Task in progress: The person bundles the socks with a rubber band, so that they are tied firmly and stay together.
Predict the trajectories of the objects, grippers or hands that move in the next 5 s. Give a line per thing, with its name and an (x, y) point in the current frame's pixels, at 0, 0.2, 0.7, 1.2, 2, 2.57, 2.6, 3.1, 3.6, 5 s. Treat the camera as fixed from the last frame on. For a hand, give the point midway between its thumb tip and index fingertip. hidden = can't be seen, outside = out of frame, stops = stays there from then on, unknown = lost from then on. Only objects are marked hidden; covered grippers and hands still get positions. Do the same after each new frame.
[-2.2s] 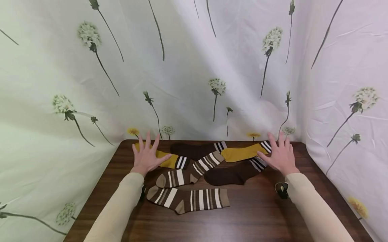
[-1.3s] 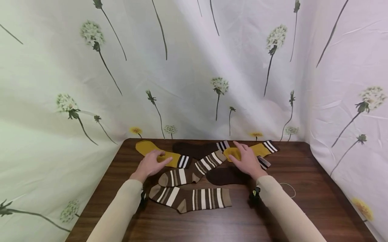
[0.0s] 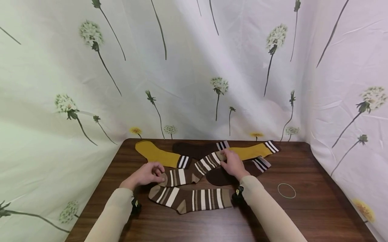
brown and white striped sock: (194, 171) (194, 171) (193, 171) (192, 169) (191, 174) (190, 188) (190, 189) (188, 197) (187, 198) (199, 191)
brown and white striped sock: (187, 200) (187, 200) (187, 200) (187, 200) (187, 200) (187, 200) (187, 200) (187, 200) (187, 200) (197, 206)
left hand: (156, 177) (155, 178) (156, 174) (155, 169) (153, 170) (150, 182) (150, 182) (149, 187) (150, 189) (161, 186)
right hand: (212, 157) (212, 160) (213, 157) (214, 154) (219, 164) (220, 178) (220, 179) (220, 193) (219, 199) (229, 189)

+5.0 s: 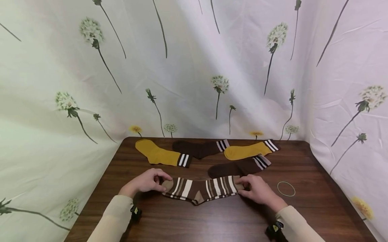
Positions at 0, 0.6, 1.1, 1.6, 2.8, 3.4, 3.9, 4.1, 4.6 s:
brown and white striped sock: (199, 189) (203, 186) (204, 186) (205, 185) (205, 184) (207, 183) (207, 189) stops
brown and white striped sock: (198, 203) (202, 200) (203, 199) (204, 199) stops
left hand: (161, 185) (166, 184) (168, 185) (168, 185) (171, 182) (176, 175) (187, 168) (190, 168) (204, 168)
right hand: (229, 187) (232, 181) (233, 179) (233, 178) (236, 179) (239, 177) (248, 166) (251, 163) (254, 160)

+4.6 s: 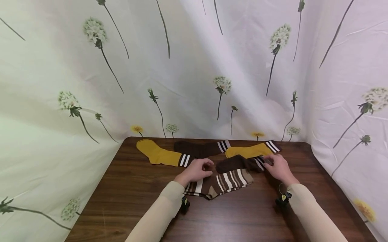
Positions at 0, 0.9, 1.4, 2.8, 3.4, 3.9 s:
dark brown sock with striped cuff: (242, 163) (241, 163) (239, 162) (207, 177) stops
left hand: (205, 169) (213, 166) (207, 159) (169, 170) stops
right hand: (256, 161) (257, 161) (258, 154) (234, 168) stops

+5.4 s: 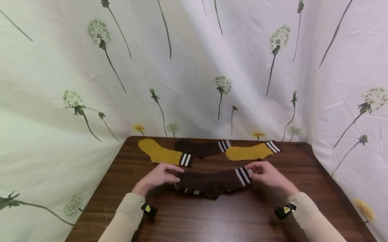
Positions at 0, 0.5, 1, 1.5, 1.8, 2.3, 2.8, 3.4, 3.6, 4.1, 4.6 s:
left hand: (174, 175) (175, 175) (176, 177) (177, 178) (176, 178) (176, 178) (176, 176) (174, 167) (173, 163) (173, 155) (172, 150)
right hand: (239, 172) (239, 172) (239, 172) (240, 173) (240, 173) (239, 174) (239, 174) (238, 169) (236, 165) (229, 158) (224, 153)

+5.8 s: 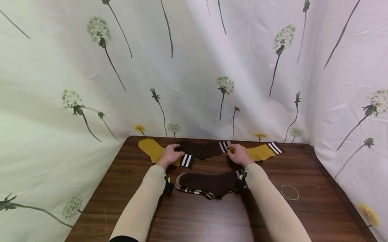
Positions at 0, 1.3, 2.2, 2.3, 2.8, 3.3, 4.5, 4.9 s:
dark brown sock with striped cuff: (203, 150) (203, 150) (203, 153) (203, 153) (207, 157) (208, 160) (216, 171) (218, 179)
left hand: (174, 148) (173, 147) (172, 145) (172, 144) (173, 147) (174, 149) (175, 163) (177, 170)
right hand: (219, 150) (220, 148) (222, 144) (222, 144) (226, 144) (230, 148) (241, 160) (244, 166)

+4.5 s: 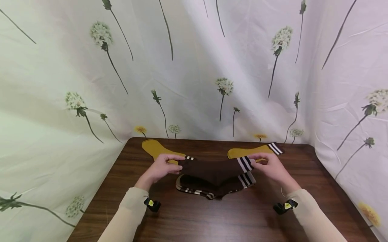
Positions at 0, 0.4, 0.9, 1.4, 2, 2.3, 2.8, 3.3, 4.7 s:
dark brown sock with striped cuff: (216, 171) (218, 179) (218, 182) stops
left hand: (176, 163) (178, 170) (179, 174) (178, 176) (177, 178) (178, 178) (178, 177) stops
right hand: (241, 160) (244, 166) (243, 170) (242, 173) (242, 177) (243, 178) (243, 178) (242, 178) (244, 175)

